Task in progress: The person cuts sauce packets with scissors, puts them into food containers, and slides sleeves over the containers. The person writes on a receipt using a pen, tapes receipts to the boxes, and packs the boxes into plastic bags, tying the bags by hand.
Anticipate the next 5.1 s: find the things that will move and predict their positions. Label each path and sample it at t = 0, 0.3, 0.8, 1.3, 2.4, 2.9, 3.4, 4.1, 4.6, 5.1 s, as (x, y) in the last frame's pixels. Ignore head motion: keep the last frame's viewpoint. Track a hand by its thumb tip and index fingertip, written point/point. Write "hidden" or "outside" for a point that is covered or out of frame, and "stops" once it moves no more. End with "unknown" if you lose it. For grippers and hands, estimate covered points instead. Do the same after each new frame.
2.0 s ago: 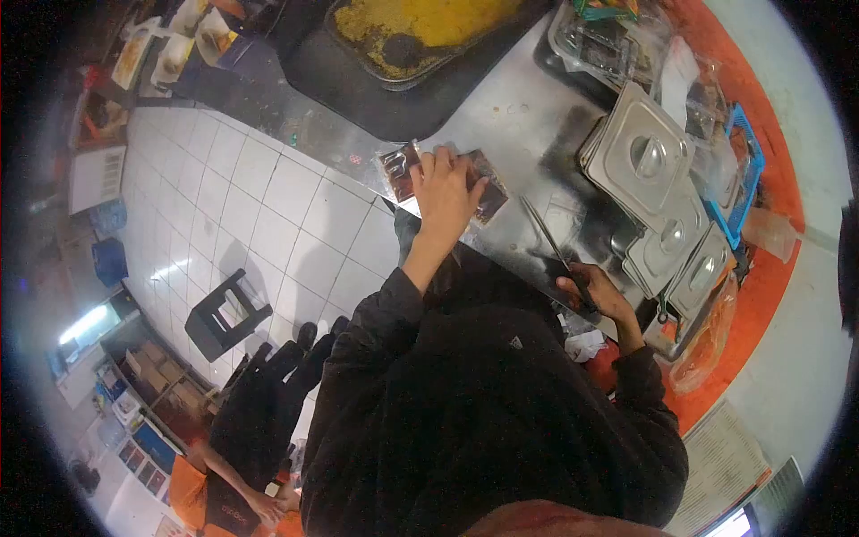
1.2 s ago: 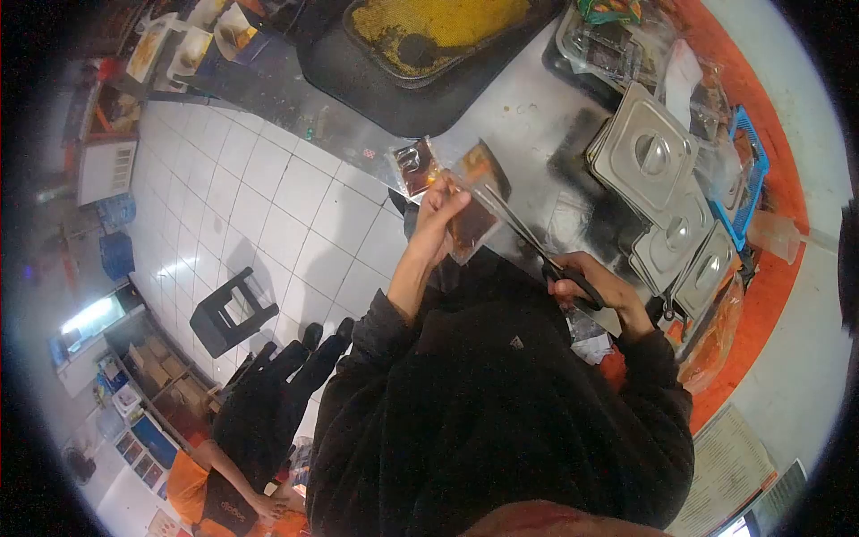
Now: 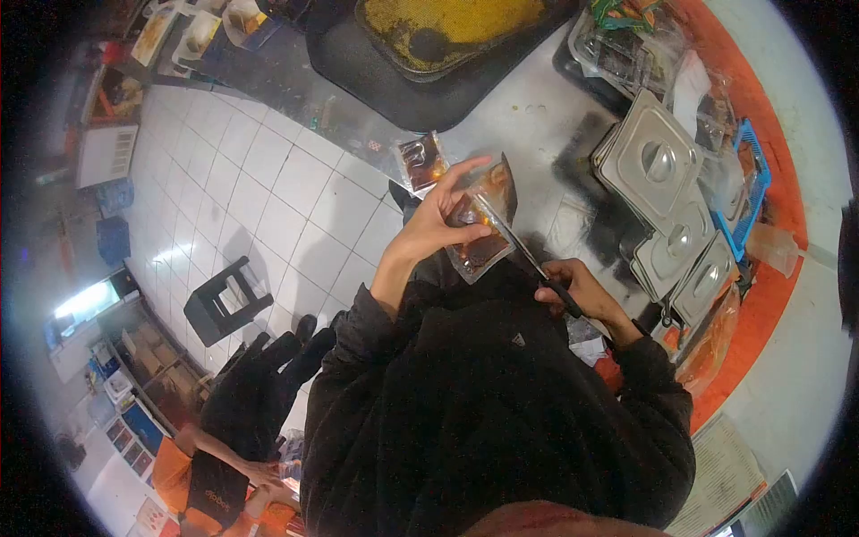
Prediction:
black-handled scissors: (534, 263) (526, 253) (525, 240) (543, 135) hidden hidden hidden hidden hidden hidden
joined pair of sauce packets: (483, 222) (495, 228) (503, 227) (511, 213) (217, 101) (182, 57) outside outside stops
single sauce packet: (421, 160) (421, 160) (421, 160) (421, 160) (259, 37) outside hidden hidden hidden hidden
left hand: (492, 233)/(489, 161) (502, 240)/(498, 165) (512, 243)/(508, 180) (500, 216)/(506, 187) (186, 90)/(193, 79) (163, 33)/(168, 24) unknown
right hand: (530, 295)/(546, 296) (526, 287)/(530, 289) (518, 259)/(518, 268) (556, 170)/(568, 151) (281, 31)/(286, 14) outside outside (229, 60)/(228, 70) (280, 181)/(283, 186) (252, 143)/(256, 139)

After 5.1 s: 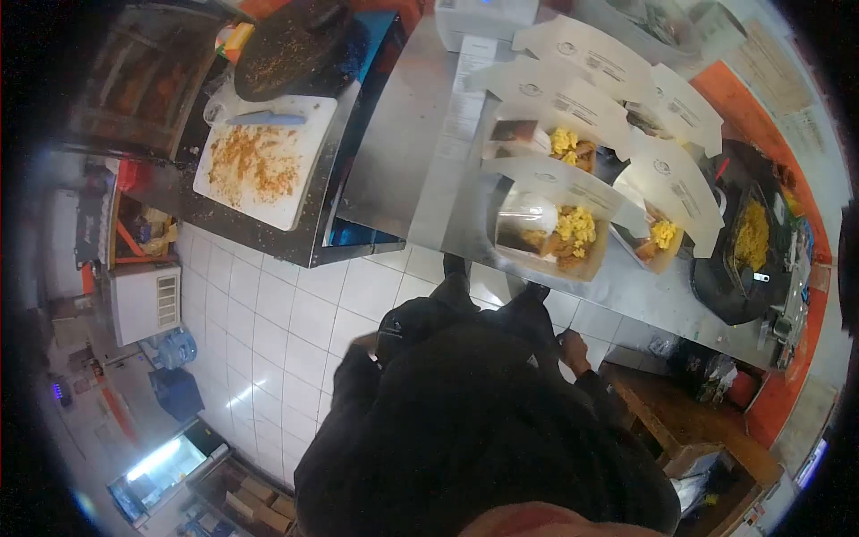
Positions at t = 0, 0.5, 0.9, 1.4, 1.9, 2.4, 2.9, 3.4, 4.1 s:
orange Mang Katsu meal box: (550, 228) (553, 229) (542, 254) (543, 245) (541, 242) (542, 235) (547, 246) (552, 233) (552, 233)
white printed order label: hidden hidden (453, 148) (453, 148) (453, 148) (453, 148) (453, 148) (453, 148) (433, 153)
left hand: (389, 332)/(391, 335) (555, 161)/(547, 166) (534, 261)/(562, 236) (503, 222)/(503, 198) (504, 235)/(506, 192) (515, 258)/(550, 212) (522, 282)/(558, 230) (439, 178)/(444, 149) (432, 152)/(434, 142)
right hand: (556, 341)/(558, 335) (637, 267)/(629, 271) (603, 263)/(608, 256) (594, 252)/(588, 256) (585, 263)/(603, 246) (566, 283)/(576, 241) (575, 287)/(556, 263) (447, 211)/(456, 190) (439, 164)/(442, 156)

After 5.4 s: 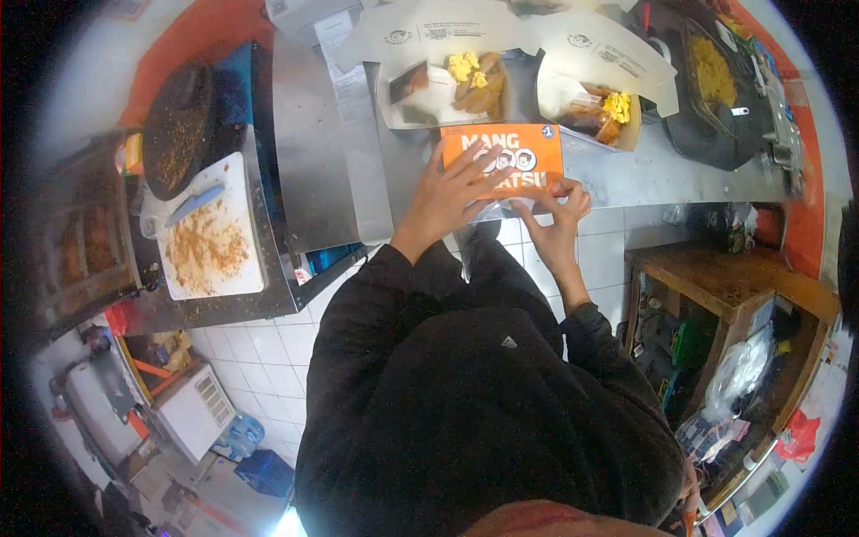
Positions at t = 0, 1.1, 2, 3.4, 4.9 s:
orange Mang Katsu meal box: (444, 89) (444, 89) (447, 87) (504, 159) (508, 150)
white printed order label: (505, 208) (506, 206) (505, 189) hidden hidden
left hand: (489, 204)/(511, 170) (492, 197)/(511, 172) (383, 102)/(365, 88) (466, 161)/(424, 125) (482, 190)/(497, 126)
right hand: (516, 209)/(525, 196) (526, 195)/(571, 185) (510, 100)/(522, 98) (566, 161)/(579, 146) (564, 184)/(544, 153)

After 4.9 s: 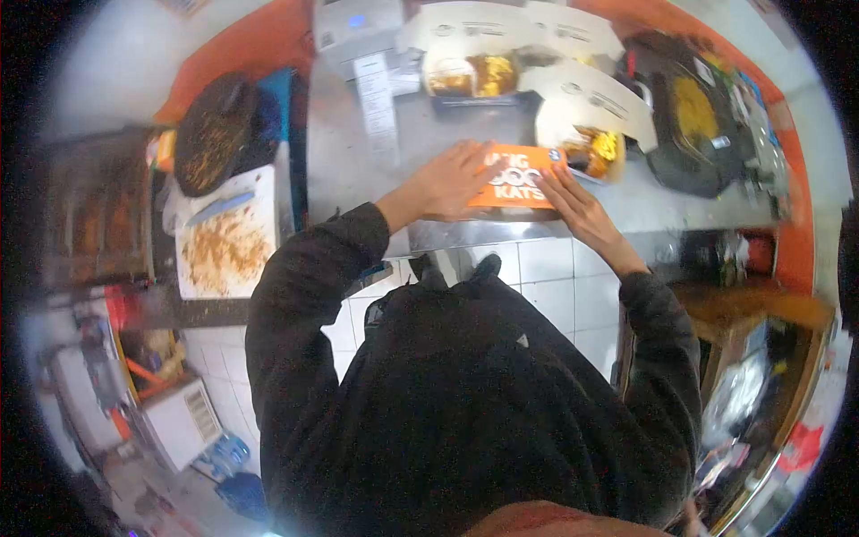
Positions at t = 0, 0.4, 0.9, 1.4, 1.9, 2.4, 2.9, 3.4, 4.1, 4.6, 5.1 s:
white printed order label: (384, 149) (384, 149) (384, 149) (380, 141) (335, 132) (525, 205) (506, 226) (499, 227) (503, 224) (515, 209) (517, 208)
left hand: (488, 210)/(502, 157) (491, 219)/(508, 168) (333, 164)/(330, 150) (374, 144)/(370, 136) (337, 122)/(334, 123) (487, 227)/(500, 194) (490, 222)/(516, 188) (497, 231)/(518, 188) (488, 220)/(516, 186) (496, 208)/(517, 188) (493, 209)/(513, 188)
right hand: (556, 208)/(539, 179) (540, 213)/(522, 193) (389, 153)/(402, 125) (386, 156)/(387, 149) (401, 157)/(406, 147) (533, 211)/(542, 212) (512, 225)/(526, 218) (513, 229)/(522, 226) (517, 225)/(524, 223) (536, 215)/(559, 232) (559, 220)/(559, 205)

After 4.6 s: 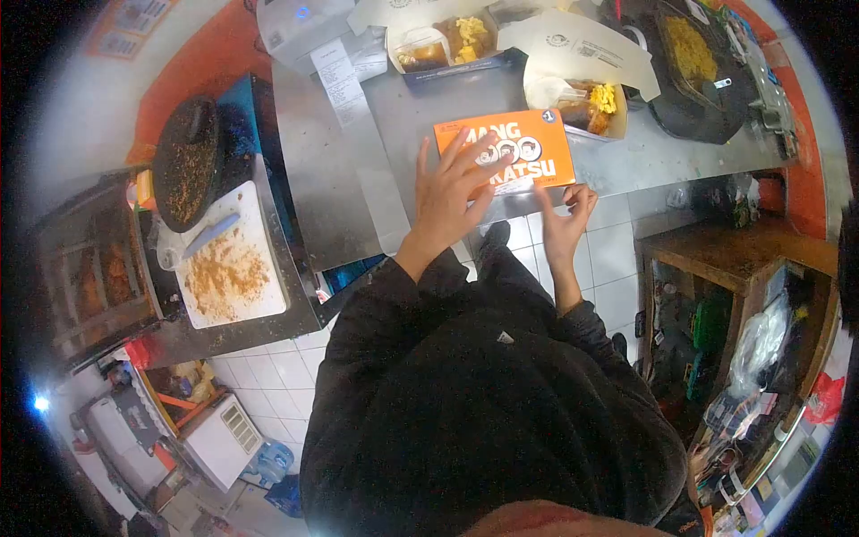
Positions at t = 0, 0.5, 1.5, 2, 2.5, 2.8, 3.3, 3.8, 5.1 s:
orange Mang Katsu meal box: (505, 152) (501, 150) (491, 176) stops
orange Mang Katsu meal box: (577, 105) (577, 105) (597, 97) (525, 165) (520, 151) (523, 160) (514, 148) stops
left hand: (492, 189)/(513, 164) (489, 190)/(509, 164) (524, 73)/(499, 72) (377, 73)/(369, 62) (462, 168)/(444, 135) (446, 138)/(443, 155) (472, 177)/(451, 160) (498, 200)/(511, 126) (344, 120)/(338, 111)
right hand: (539, 188)/(566, 205) (566, 191)/(563, 175) (665, 123)/(659, 121) (619, 115)/(611, 112) (578, 121)/(571, 117) (592, 89)/(585, 110) (575, 128)/(572, 109) (571, 178)/(544, 134) (355, 124)/(358, 119)

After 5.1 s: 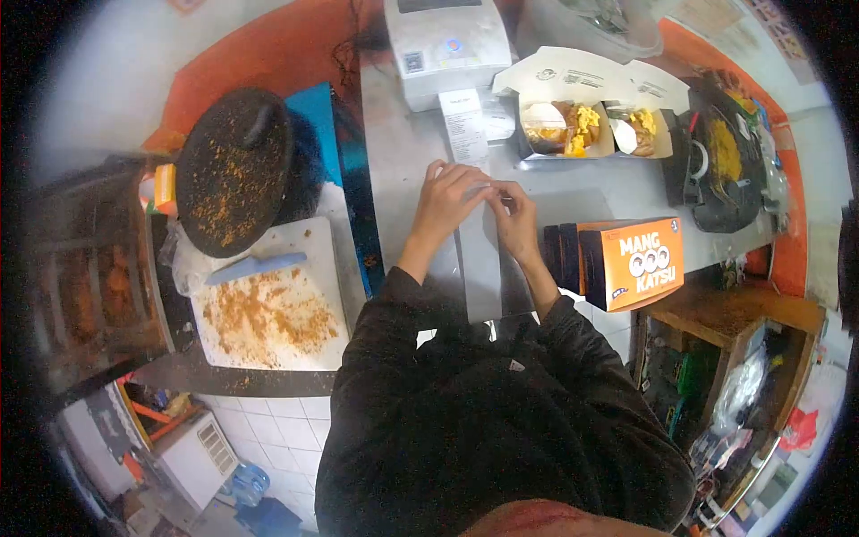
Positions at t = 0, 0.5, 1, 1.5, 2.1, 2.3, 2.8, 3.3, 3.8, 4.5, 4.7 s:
orange Mang Katsu meal box: (636, 263) (636, 263) (636, 263) (639, 255) (641, 256) (639, 256) (640, 259) (640, 253) (636, 256) (643, 273) (700, 307)
white printed order label: (476, 181) (478, 171) (597, 300) (653, 307) (652, 295) (648, 301) (654, 301) (651, 295) (656, 293) (650, 304) (702, 332)
left hand: (488, 191)/(484, 180) (480, 174)/(480, 168) (589, 313)/(594, 311) (630, 300)/(658, 278) (636, 299)/(653, 275) (640, 296)/(660, 272) (639, 311)/(642, 299) (639, 302)/(641, 298) (639, 294)/(646, 275) (630, 283)/(619, 274) (698, 303)/(690, 297)
right hand: (488, 194)/(488, 189) (498, 192)/(498, 188) (617, 300)/(612, 291) (652, 304)/(661, 297) (660, 282)/(695, 269) (639, 305)/(656, 291) (657, 301)/(669, 287) (656, 301)/(662, 294) (667, 270)/(683, 247) (714, 286)/(688, 266) (739, 337)/(725, 315)

